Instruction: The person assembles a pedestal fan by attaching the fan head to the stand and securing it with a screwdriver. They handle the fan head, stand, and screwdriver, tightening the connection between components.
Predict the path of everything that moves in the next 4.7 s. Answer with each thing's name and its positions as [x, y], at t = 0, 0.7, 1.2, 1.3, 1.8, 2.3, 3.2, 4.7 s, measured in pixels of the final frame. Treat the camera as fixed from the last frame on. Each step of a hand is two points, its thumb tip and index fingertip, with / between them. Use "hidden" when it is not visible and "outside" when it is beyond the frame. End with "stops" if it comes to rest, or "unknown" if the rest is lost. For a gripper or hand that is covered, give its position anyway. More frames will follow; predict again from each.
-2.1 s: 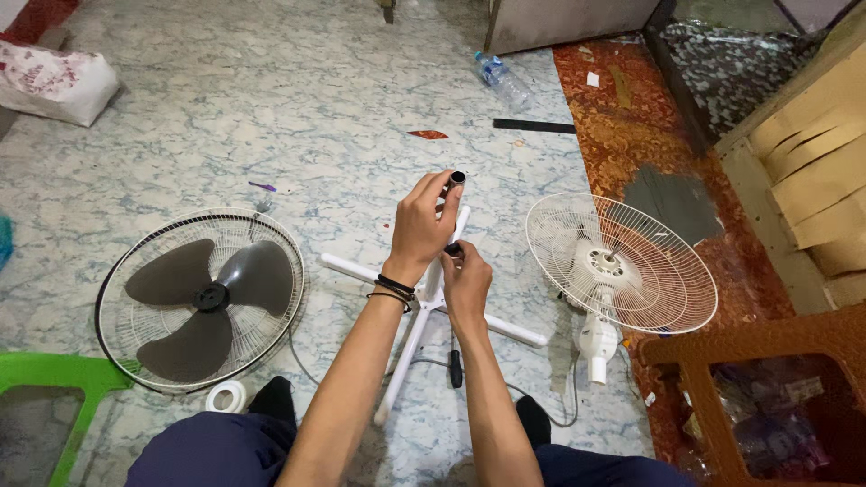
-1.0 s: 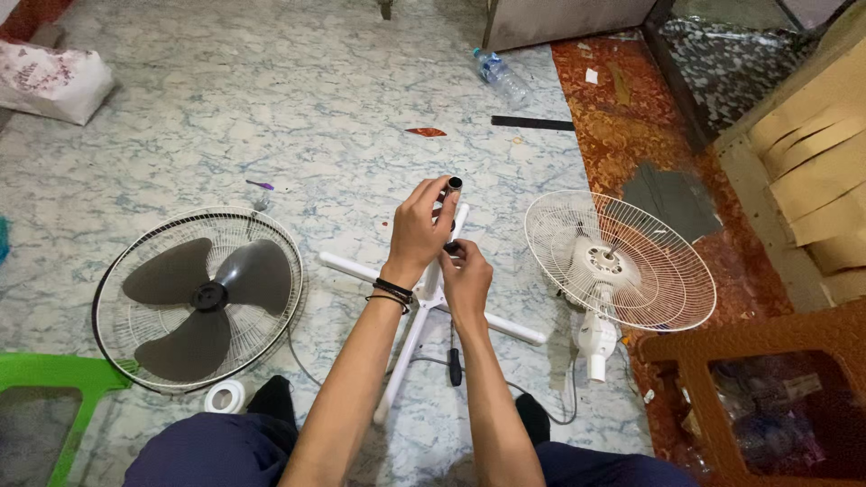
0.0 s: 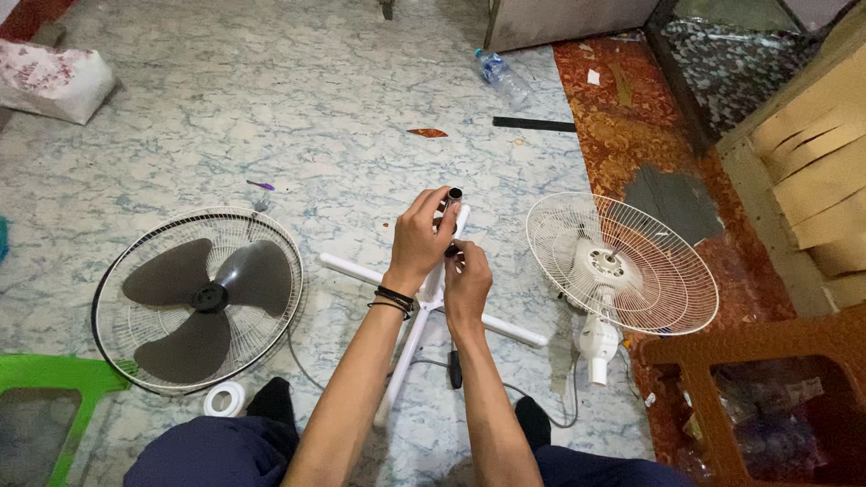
right hand: [451, 256]/[454, 242] [444, 256]/[455, 242] [445, 253]/[453, 244] [446, 256]/[455, 244] [443, 252]/[461, 242] [444, 249]/[457, 244] [447, 245]/[448, 256] [463, 243]/[451, 255]

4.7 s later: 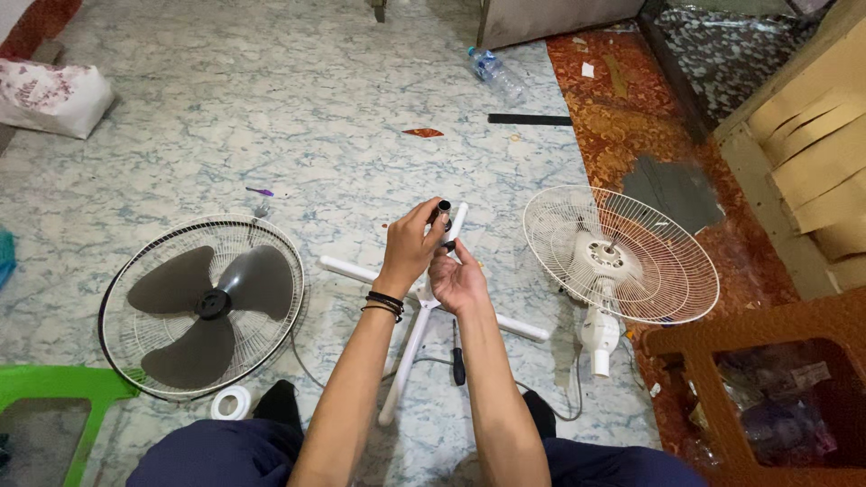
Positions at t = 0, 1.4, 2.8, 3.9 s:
right hand: [459, 239]/[448, 252] [450, 241]/[443, 259] [451, 239]/[437, 260] [440, 243]/[447, 254]

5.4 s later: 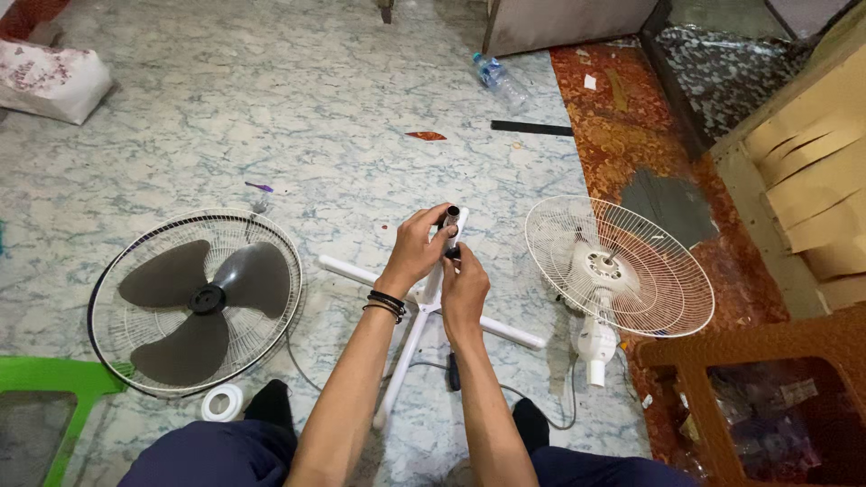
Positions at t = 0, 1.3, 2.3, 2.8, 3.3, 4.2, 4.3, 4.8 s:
left hand: [452, 229]/[448, 205] [457, 229]/[448, 212] [462, 233]/[449, 210] [487, 280]/[461, 250] [540, 340]/[536, 308] [557, 349]/[553, 328] [555, 347]/[550, 327] [556, 338]/[552, 320]
right hand: [447, 258]/[454, 245] [447, 256]/[454, 245] [443, 256]/[452, 247] [488, 290]/[502, 273] [555, 328]/[563, 330] [564, 337]/[594, 343] [562, 339]/[588, 345] [563, 336]/[580, 335]

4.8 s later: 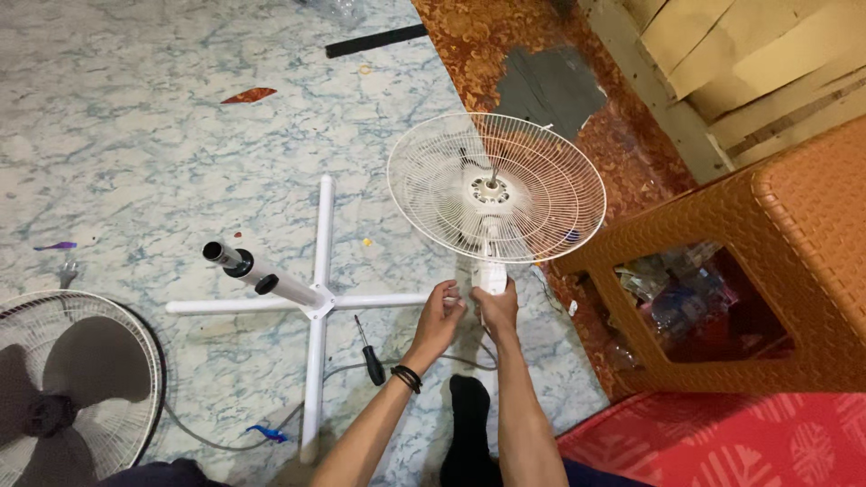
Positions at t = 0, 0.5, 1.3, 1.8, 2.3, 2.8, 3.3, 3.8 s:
white fan head with rear grille: [491, 199] [489, 200] [480, 204] [484, 204] [497, 175] [537, 125] [477, 153] hidden
left hand: [463, 302]/[455, 282] [458, 297]/[453, 283] [425, 248]/[395, 216] [428, 249]/[397, 214] [425, 239]/[384, 195] [407, 237]/[344, 166] [262, 406]/[90, 282] unknown
right hand: [474, 291]/[493, 278] [469, 289]/[488, 278] [531, 266]/[546, 253] [538, 258]/[556, 237] [557, 262]/[602, 222] [630, 281]/[711, 224] [706, 430]/[848, 333] outside

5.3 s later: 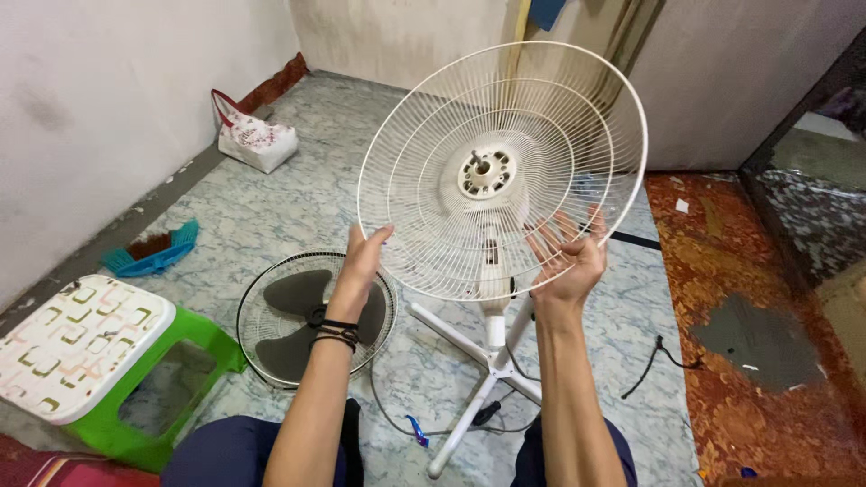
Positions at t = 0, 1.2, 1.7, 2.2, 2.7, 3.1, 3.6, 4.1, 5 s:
white fan head with rear grille: [490, 185] [412, 243] [423, 255] [427, 236] [437, 205] [472, 176] [576, 159] [629, 145] [621, 157]
left hand: [389, 225]/[383, 214] [413, 204]/[414, 189] [398, 215]/[405, 193] [376, 216]/[386, 181] [344, 216]/[348, 178] [332, 177]/[312, 131] [510, 243]/[476, 214] [616, 253]/[600, 218] [613, 233]/[611, 209]
right hand: [570, 242]/[595, 202] [406, 278]/[414, 236] [478, 244]/[494, 244] [492, 236]/[480, 232] [505, 223]/[506, 202] [534, 217]/[571, 195] [618, 209]/[706, 199] [626, 205]/[767, 200] [602, 199]/[730, 190]

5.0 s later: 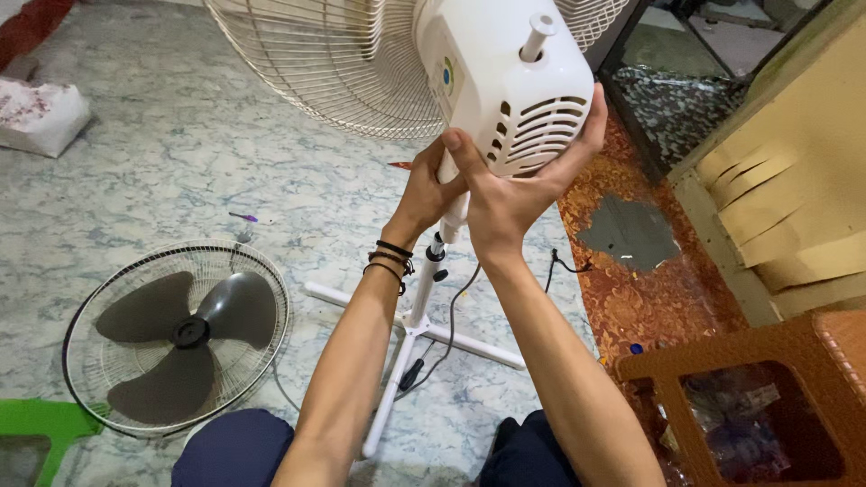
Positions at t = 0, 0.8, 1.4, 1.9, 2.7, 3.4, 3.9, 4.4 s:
white fan head with rear grille: [467, 74] [472, 83] [457, 92] [454, 100] [453, 108] [477, 95] [394, 121] [266, 183]
left hand: [481, 170]/[474, 140] [476, 183]/[469, 165] [470, 184]/[462, 155] [467, 187]/[459, 151] [466, 189]/[456, 158] [489, 187]/[474, 145] [423, 217]/[411, 191] [326, 278]/[331, 265]
right hand: [450, 141]/[590, 102] [455, 151]/[587, 114] [446, 164]/[573, 122] [444, 175]/[568, 128] [442, 187]/[565, 139] [479, 187]/[626, 129] [402, 208]/[535, 131] [265, 242]/[347, 168]

